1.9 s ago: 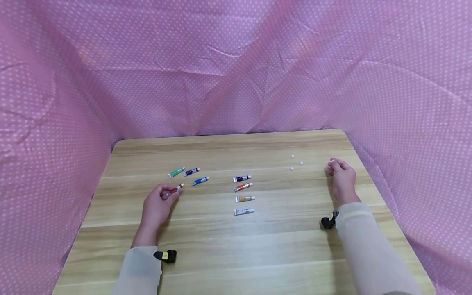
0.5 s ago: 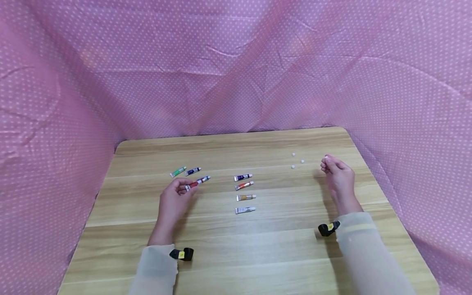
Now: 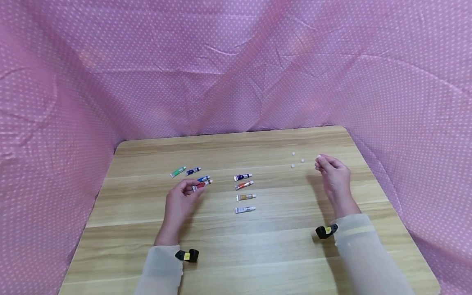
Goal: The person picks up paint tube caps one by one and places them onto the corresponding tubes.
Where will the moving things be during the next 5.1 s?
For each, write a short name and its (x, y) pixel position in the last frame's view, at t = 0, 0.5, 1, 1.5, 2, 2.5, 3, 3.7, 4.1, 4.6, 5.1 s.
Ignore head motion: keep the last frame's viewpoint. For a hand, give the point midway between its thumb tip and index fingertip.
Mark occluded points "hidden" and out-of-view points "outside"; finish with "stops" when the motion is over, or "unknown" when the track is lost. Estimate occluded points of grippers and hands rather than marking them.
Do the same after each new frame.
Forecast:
red paint tube: (201, 185) (206, 186) (212, 187) (217, 188) (223, 190) (232, 191) (241, 195) (242, 196) stops
small white cap: (319, 157) (306, 161) (297, 166) (290, 168) (283, 170) (269, 177) (261, 186) (254, 193) stops
left hand: (198, 186) (202, 186) (207, 187) (211, 190) (218, 190) (226, 192) (236, 196) stops
right hand: (315, 156) (303, 161) (293, 166) (287, 167) (279, 169) (266, 176) (258, 186) (251, 193) (250, 193) (250, 195) (253, 197)

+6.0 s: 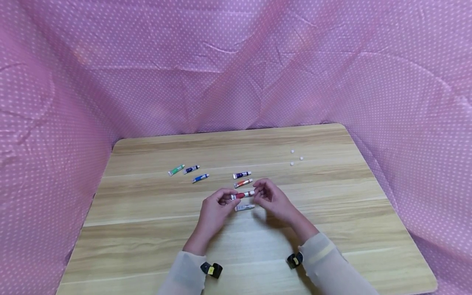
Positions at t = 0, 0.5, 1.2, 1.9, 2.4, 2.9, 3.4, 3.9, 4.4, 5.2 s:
red paint tube: (241, 195) (242, 197) (245, 199) (245, 200) (243, 203) (245, 211) (245, 218) stops
small white cap: (252, 193) (254, 195) (256, 197) (256, 198) (254, 200) (255, 208) (255, 215) stops
left hand: (236, 196) (238, 198) (240, 199) (241, 200) (238, 205) (239, 213) (241, 219) (240, 220) (241, 218) (237, 210)
right hand: (250, 192) (250, 197) (254, 199) (254, 199) (253, 200) (264, 185) (282, 166) (300, 153) stops

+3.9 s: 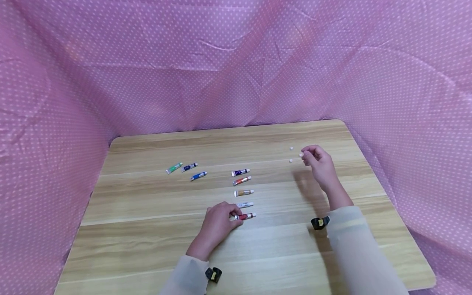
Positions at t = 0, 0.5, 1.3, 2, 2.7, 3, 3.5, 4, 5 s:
left hand: (239, 220) (240, 218) (236, 209) (207, 188) (192, 178) (194, 177) stops

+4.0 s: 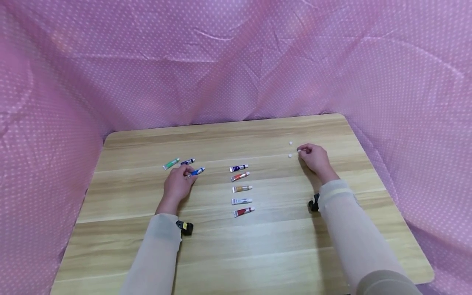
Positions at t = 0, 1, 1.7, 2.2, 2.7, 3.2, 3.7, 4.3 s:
light blue paint tube: (196, 172) (195, 173) (195, 174) (196, 174) (194, 173) (197, 177) (204, 180) (213, 181)
small white cap: (299, 150) (301, 150) (309, 147) (314, 146) (312, 145) (307, 146) (303, 151) (291, 156)
left hand: (193, 174) (192, 175) (192, 177) (193, 175) (191, 175) (193, 180) (199, 182) (209, 183)
right hand: (296, 151) (297, 151) (305, 147) (309, 145) (308, 144) (303, 146) (299, 150) (287, 157)

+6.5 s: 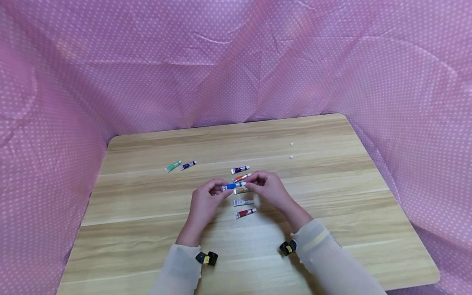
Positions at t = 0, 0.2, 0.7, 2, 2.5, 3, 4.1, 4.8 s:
light blue paint tube: (232, 186) (232, 186) (235, 187) (240, 195) (244, 203) (248, 211) (252, 219) (253, 217)
small white cap: (243, 184) (243, 184) (246, 185) (252, 192) (255, 200) (259, 207) (262, 216) (262, 215)
left hand: (228, 186) (227, 187) (229, 186) (235, 197) (240, 205) (242, 212) (247, 223) (245, 218)
right hand: (241, 184) (240, 184) (242, 184) (248, 193) (252, 201) (257, 205) (294, 152) (294, 145)

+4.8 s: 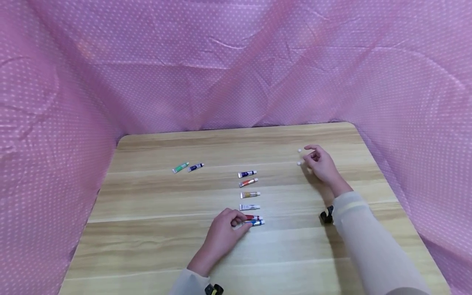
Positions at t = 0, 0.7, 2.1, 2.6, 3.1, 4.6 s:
left hand: (246, 222) (210, 197) (172, 171) (175, 168) stops

